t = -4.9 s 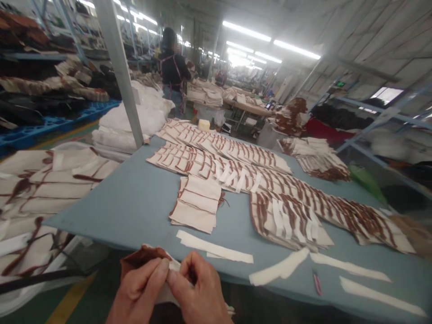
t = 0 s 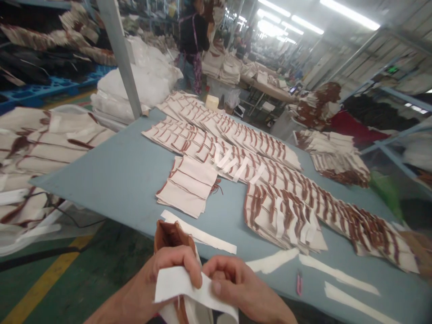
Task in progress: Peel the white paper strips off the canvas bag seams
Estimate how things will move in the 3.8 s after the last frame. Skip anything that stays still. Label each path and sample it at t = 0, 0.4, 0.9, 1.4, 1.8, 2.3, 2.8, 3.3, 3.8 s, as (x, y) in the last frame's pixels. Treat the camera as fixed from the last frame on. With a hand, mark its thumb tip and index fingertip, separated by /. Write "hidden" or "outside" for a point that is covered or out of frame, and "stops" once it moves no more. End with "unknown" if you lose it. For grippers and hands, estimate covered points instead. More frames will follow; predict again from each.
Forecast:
cream canvas bag with brown lining: (181, 281) (169, 279) (166, 279) (159, 287) (153, 264) (152, 276) (151, 288) (147, 304) (135, 300)
white paper strip: (197, 288) (179, 291) (196, 256) (185, 263) (186, 277) (184, 276) (180, 287) (184, 296) (162, 303)
left hand: (188, 292)/(191, 294) (196, 256)/(194, 262) (174, 268)/(177, 251) (168, 267)/(157, 287) (176, 252)/(173, 274) (170, 254)/(174, 275) (161, 265)/(166, 287) (171, 279)/(169, 300) (159, 273)/(165, 284)
right hand: (209, 285)/(199, 282) (196, 268)/(202, 243) (202, 239)/(188, 256) (185, 249)/(177, 270) (179, 261)/(181, 277) (178, 260)/(184, 280) (175, 273)/(180, 292) (186, 283)/(180, 298) (165, 305)/(157, 301)

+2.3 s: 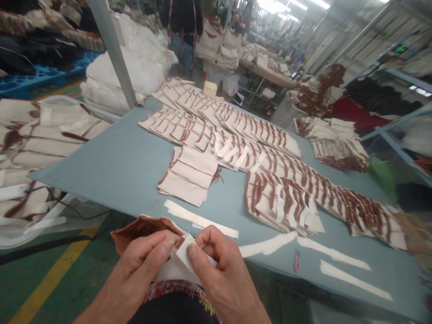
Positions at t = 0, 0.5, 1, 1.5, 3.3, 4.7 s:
cream canvas bag with brown lining: (161, 257) (160, 268) (157, 282) (145, 279) (154, 279) (154, 277)
white paper strip: (192, 257) (188, 267) (193, 274) (172, 280) (178, 276) (179, 279)
left hand: (177, 237)/(181, 257) (168, 247)/(174, 268) (179, 260)/(178, 279) (167, 255)/(173, 265) unknown
right hand: (184, 242)/(191, 261) (182, 254)/(188, 271) (194, 262)/(189, 276) (175, 281)/(167, 279) (179, 259)/(184, 270) (181, 268)/(184, 277)

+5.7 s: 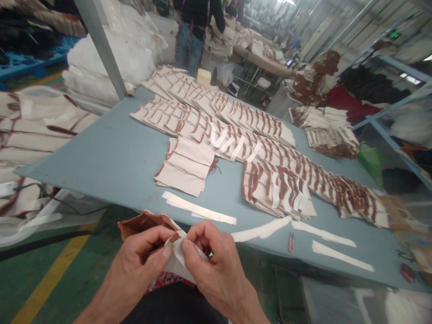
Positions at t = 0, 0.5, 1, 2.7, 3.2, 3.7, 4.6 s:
cream canvas bag with brown lining: (161, 250) (165, 252) (174, 255) (166, 278) (160, 272) (173, 257) (169, 259)
white paper strip: (184, 255) (183, 256) (185, 260) (182, 302) (173, 306) (182, 286) (193, 285)
left hand: (179, 244)/(177, 253) (167, 249)/(167, 254) (175, 244)/(175, 254) (176, 266)/(182, 257) (165, 254)/(161, 272) (152, 267)/(173, 250) (166, 245)/(156, 270)
right hand: (183, 242)/(185, 251) (178, 245)/(185, 252) (177, 240)/(186, 247) outside/(180, 236) (145, 288)/(186, 268) (172, 264)/(203, 259) (186, 253)/(195, 266)

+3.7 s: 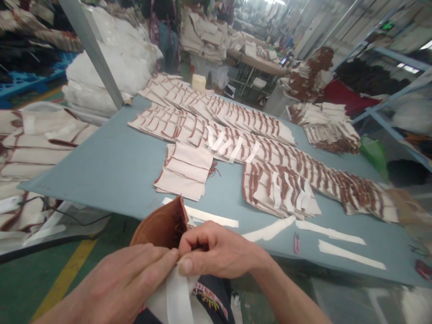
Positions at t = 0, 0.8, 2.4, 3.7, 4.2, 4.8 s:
cream canvas bag with brown lining: (169, 268) (165, 271) (173, 283) (232, 288) (211, 266) (212, 268)
white paper strip: (178, 299) (188, 297) (140, 305) (197, 291) (195, 266) hidden
left hand: (150, 279)/(171, 260) (162, 256)/(153, 282) (140, 247)/(118, 266) (187, 193)/(179, 221) (197, 200)/(175, 204) (197, 222)/(204, 225)
right hand: (161, 280)/(198, 270) (179, 264)/(191, 277) (201, 255)/(211, 266) (251, 208)/(257, 207) (229, 194)/(236, 197) (210, 229)/(227, 228)

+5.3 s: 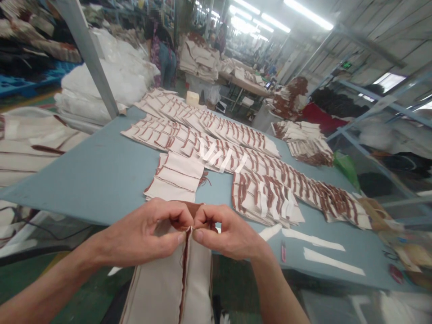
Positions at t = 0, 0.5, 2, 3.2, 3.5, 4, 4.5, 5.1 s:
cream canvas bag with brown lining: (174, 274) (172, 280) (181, 301) (177, 272) (180, 282) (170, 291) (158, 293) (170, 313)
left hand: (181, 231)/(181, 241) (165, 247)/(171, 258) unknown
right hand: (191, 237)/(203, 236) (185, 251)/(196, 249) (189, 265)/(196, 270) (190, 255)/(187, 259) (191, 256)/(188, 265) (191, 255)/(186, 270) (183, 260)/(178, 265) (188, 267)/(189, 280)

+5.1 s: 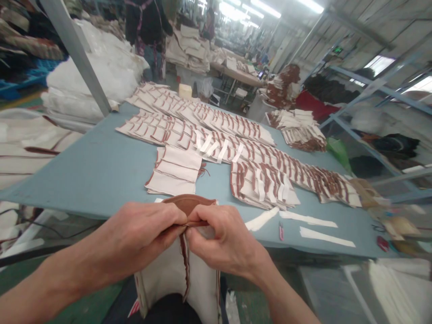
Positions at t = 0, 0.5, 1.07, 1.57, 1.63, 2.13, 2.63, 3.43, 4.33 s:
cream canvas bag with brown lining: (181, 265) (181, 255) (185, 242) (181, 242) (181, 242) (169, 241) (179, 241) (193, 240) (179, 252)
left hand: (181, 220)/(180, 237) (168, 228)/(186, 231) (170, 217)/(182, 215) (173, 214)/(172, 223) (173, 216)/(174, 224) (180, 220)/(164, 235) (165, 214)/(153, 231) (178, 210)/(186, 214) (189, 222)/(175, 239)
right hand: (193, 232)/(195, 241) (186, 229)/(191, 231) (194, 223)/(196, 227) (189, 227)/(187, 232) (190, 226)/(186, 232) (188, 221)/(185, 231) (205, 214)/(210, 220) (184, 216)/(200, 218) (178, 249)/(197, 228)

